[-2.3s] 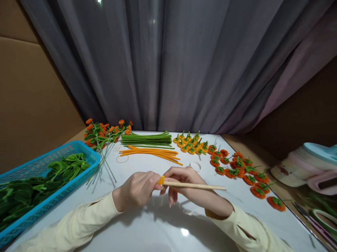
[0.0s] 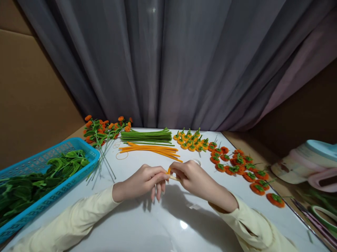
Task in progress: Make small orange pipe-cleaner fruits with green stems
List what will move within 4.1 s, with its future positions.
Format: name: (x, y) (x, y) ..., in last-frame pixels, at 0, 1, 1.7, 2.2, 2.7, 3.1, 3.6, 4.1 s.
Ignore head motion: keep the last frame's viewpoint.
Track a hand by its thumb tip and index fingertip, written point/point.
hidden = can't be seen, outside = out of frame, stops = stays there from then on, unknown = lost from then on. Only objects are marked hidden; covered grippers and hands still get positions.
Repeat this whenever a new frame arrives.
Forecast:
wooden stick: (175, 179) (186, 197) (184, 187) (183, 180) (171, 168) (170, 193) (175, 191) (174, 180)
orange pipe cleaner: (170, 171) (169, 194) (181, 202) (181, 204) (187, 218) (202, 208) (204, 205) (202, 200)
left hand: (168, 175)/(167, 186) (159, 201)/(173, 194) (159, 190)/(163, 190) (157, 179)/(156, 187) (152, 174)/(163, 170) (159, 173)/(161, 182) (163, 169)/(162, 174) (162, 173)/(164, 172)
right hand: (183, 177)/(173, 179) (170, 191)/(174, 208) (167, 187)/(168, 200) (167, 184)/(164, 194) (160, 179)/(156, 194) (169, 185)/(174, 196) (167, 173)/(172, 184) (167, 172)/(172, 186)

